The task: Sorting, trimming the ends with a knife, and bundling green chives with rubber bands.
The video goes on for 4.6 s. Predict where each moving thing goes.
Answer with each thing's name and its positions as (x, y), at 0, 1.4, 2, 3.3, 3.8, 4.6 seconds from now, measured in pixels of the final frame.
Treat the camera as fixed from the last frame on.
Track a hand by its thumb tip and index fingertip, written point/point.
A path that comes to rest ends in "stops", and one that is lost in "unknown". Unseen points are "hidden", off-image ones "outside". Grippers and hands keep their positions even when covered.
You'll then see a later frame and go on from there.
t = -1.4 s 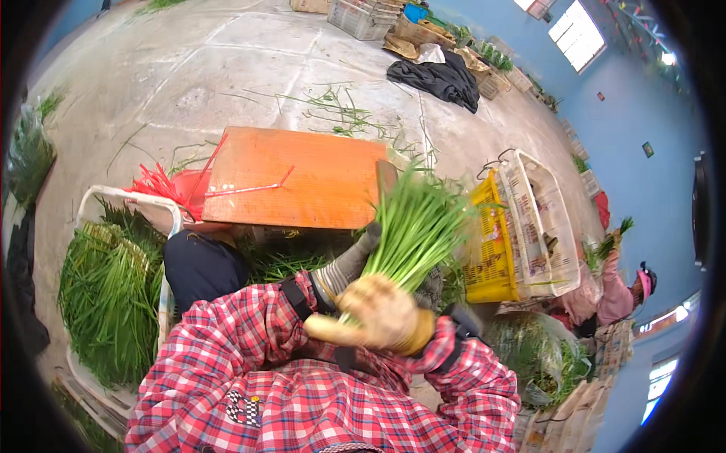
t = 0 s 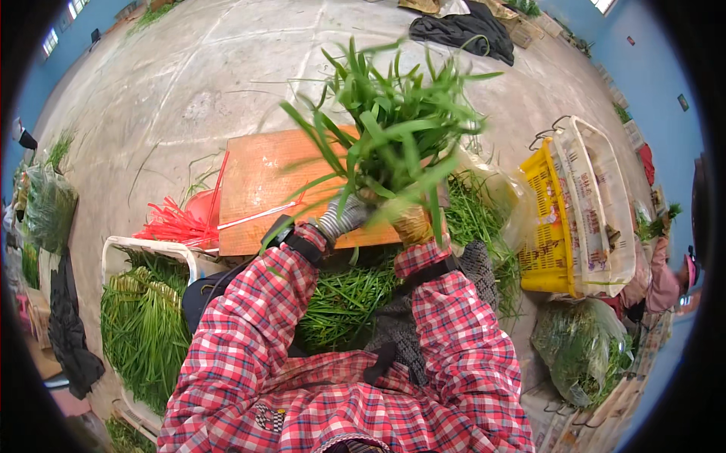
bunch of trimmed green chives: (391, 142) (281, 174) (273, 190) (244, 200) stops
left hand: (386, 209)/(383, 185) (290, 202)/(256, 181) (256, 189)/(246, 184) (172, 347)/(165, 340) (225, 342)/(200, 318) (188, 331)/(158, 311)
right hand: (366, 193)/(376, 170) (321, 237)/(313, 212) (304, 221)/(285, 211) (216, 317)/(197, 312) stops

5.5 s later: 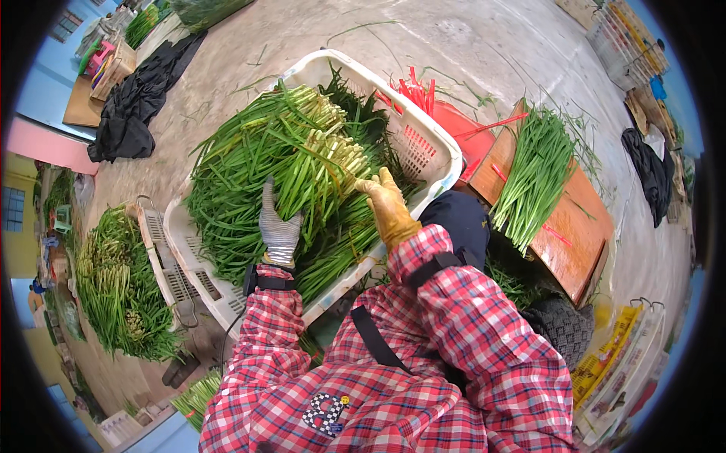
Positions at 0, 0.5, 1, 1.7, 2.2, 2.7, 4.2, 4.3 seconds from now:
thick bunch of long green chives: (304, 181) (308, 211) (309, 212) (301, 222) (371, 272) (428, 288) (426, 281) (425, 281)
large pile of untrimmed chives: (259, 153) (259, 153) (259, 153) (259, 153) (259, 153) (288, 175) (311, 174) (310, 174)
left hand: (303, 208)/(273, 177) (348, 265)/(345, 231) (335, 198)/(340, 192) (336, 212)/(356, 200) (335, 207)/(347, 194) (295, 145)/(290, 121) (284, 156)/(262, 131) (282, 155)/(263, 137)
right hand: (356, 182)/(382, 168) (354, 188)/(388, 167) (358, 213)/(370, 173) (360, 207)/(375, 169) (452, 253)/(473, 173) (569, 250)/(567, 192) (562, 257)/(559, 194) (562, 255)/(558, 192)

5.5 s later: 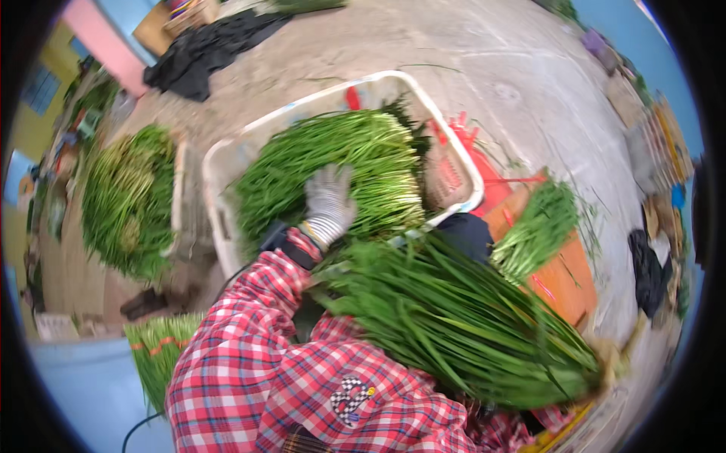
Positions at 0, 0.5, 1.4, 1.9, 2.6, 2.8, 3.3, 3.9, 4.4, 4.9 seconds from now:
thick bunch of long green chives: (465, 323) (535, 392) (551, 397) (538, 377) (530, 381) (541, 378) (565, 336) (619, 283) (550, 288) (566, 297)
cleaver with wooden handle: hidden hidden (583, 345) (583, 345) (583, 345) (583, 345) (583, 345) (561, 330) (572, 367) (573, 368)
large pile of untrimmed chives: (329, 176) (502, 231) stops
left hand: (350, 204)/(344, 170) (424, 277)/(441, 268) (558, 401)/(563, 393) (531, 380)/(548, 353) (540, 379)/(549, 358) (523, 390)/(549, 348) (536, 338)/(551, 324) (607, 295)/(620, 278) (546, 293)/(564, 295) (561, 327)/(578, 315)

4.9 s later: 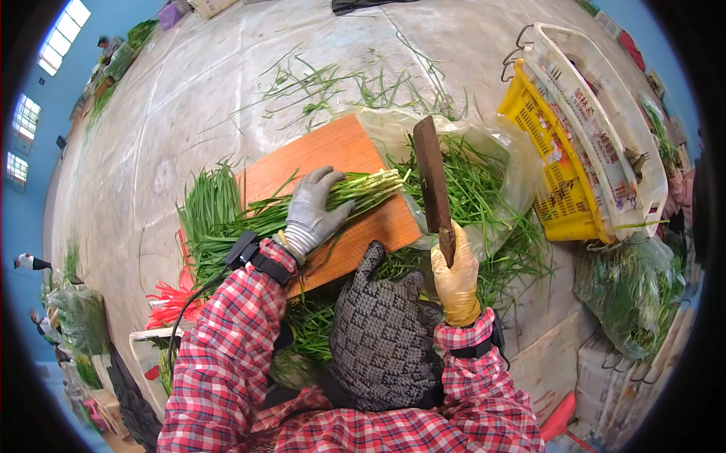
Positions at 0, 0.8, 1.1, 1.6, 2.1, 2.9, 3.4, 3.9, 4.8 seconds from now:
thick bunch of long green chives: (295, 215) (307, 204) (318, 200) (292, 223) (297, 222) (294, 216) (292, 222) (291, 231) (289, 222)
cleaver with wooden handle: (433, 181) (405, 189) (410, 188) (393, 200) (389, 204) (388, 185) (387, 136) (338, 134) (332, 133)
left hand: (350, 211)/(339, 175) (380, 184)/(374, 172) (369, 199)/(359, 153) (349, 221)/(346, 183) (349, 218)/(346, 184) (343, 212)/(342, 187) (349, 223)/(345, 181) (355, 232)/(355, 197) (345, 217)/(344, 183)
right hand: (439, 248)/(451, 219) (421, 238)/(425, 211) (423, 238)/(428, 213) (415, 263)/(426, 227) (408, 260)/(417, 239) (380, 212)/(389, 201) (407, 179)/(403, 147) (376, 162)/(360, 142) (467, 191)/(470, 171)

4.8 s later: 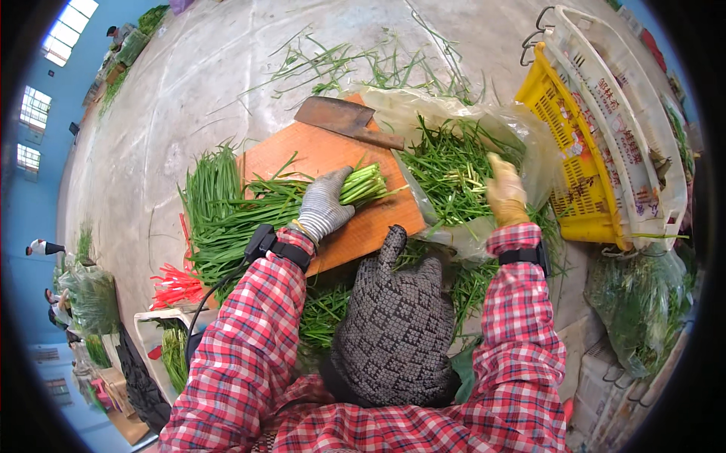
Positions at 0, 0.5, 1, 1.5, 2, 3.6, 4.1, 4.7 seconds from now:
thick bunch of long green chives: (289, 210) (293, 211) (274, 229) (283, 236) (290, 211) (302, 127) (279, 117) (375, 196)
left hand: (348, 205)/(348, 170) (351, 206)/(348, 169) (342, 280)/(344, 269) (317, 260)/(332, 254) (335, 293)/(334, 254) (335, 237)/(317, 175) (318, 254)/(270, 185) (244, 361)/(227, 324)
right hand: (479, 182)/(484, 161) (524, 198)/(528, 192) (338, 178)/(331, 144) (305, 209)/(317, 195) (355, 274)/(355, 251) (286, 251)/(295, 181) (274, 172)/(275, 134) (371, 115)/(379, 60)

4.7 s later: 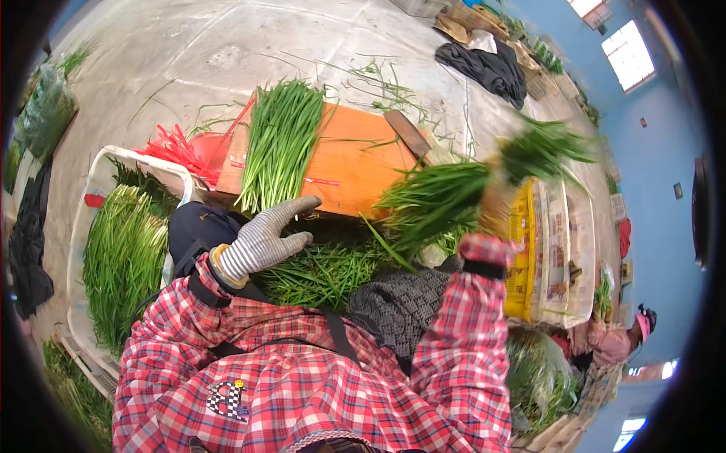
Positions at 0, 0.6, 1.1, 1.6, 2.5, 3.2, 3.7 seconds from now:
thick bunch of long green chives: (471, 187) (486, 195) (490, 209) (538, 226) (536, 252) (517, 258) (506, 250)
left hand: (308, 242)/(314, 203) (310, 255)/(317, 226) (328, 248)/(329, 222) (366, 197)/(359, 169) (368, 198)/(362, 173) (358, 272)/(375, 263) (376, 208)/(386, 190)
right hand: (500, 160)/(510, 148) (520, 169)/(524, 167) (502, 189)/(519, 183) (599, 228)/(599, 218) (586, 254)/(592, 243) (563, 261)/(560, 256) (577, 231)/(579, 212)

